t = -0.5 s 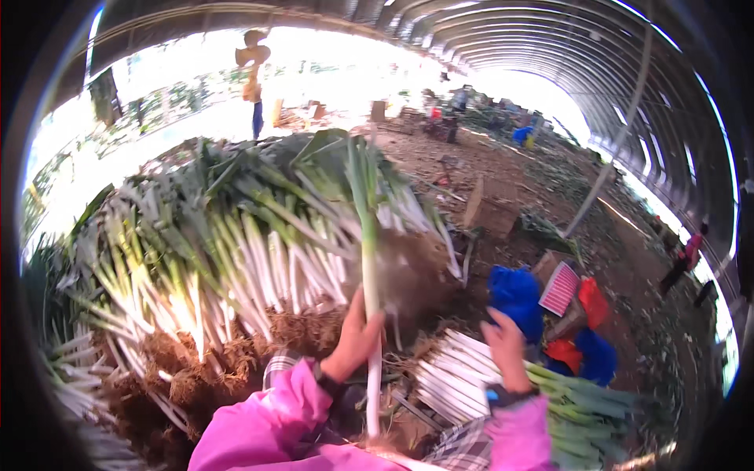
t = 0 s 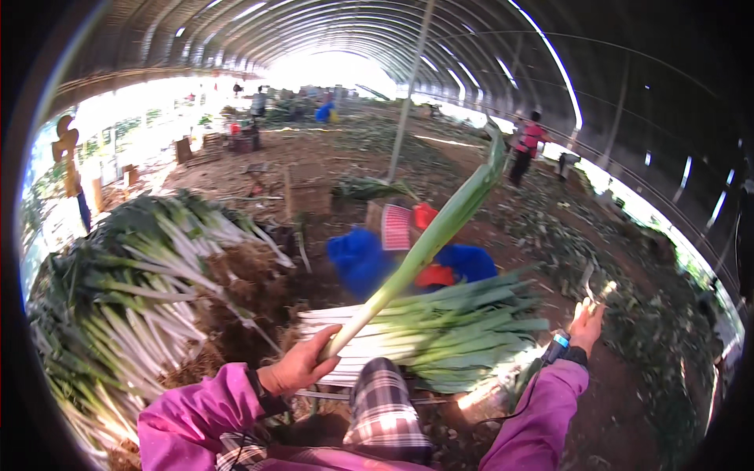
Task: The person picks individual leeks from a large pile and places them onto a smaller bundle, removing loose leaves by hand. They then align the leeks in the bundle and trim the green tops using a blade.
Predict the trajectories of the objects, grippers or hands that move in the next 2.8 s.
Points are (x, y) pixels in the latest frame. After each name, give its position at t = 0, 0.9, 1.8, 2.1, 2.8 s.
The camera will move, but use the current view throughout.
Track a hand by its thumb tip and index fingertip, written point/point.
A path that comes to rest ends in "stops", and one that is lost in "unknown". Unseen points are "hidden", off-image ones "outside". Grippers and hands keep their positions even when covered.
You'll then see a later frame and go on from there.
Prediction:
long leek with white stalk and green top: (401, 278) (428, 340) (396, 356) stops
left hand: (337, 361)/(337, 325) (382, 331)/(405, 322) (363, 359)/(366, 345) (367, 352)/(373, 338) (363, 352)/(366, 339)
right hand: (590, 291)/(584, 286) (485, 343)/(494, 341) (485, 335)/(481, 328) (518, 312)/(514, 311) (423, 341)/(421, 331)

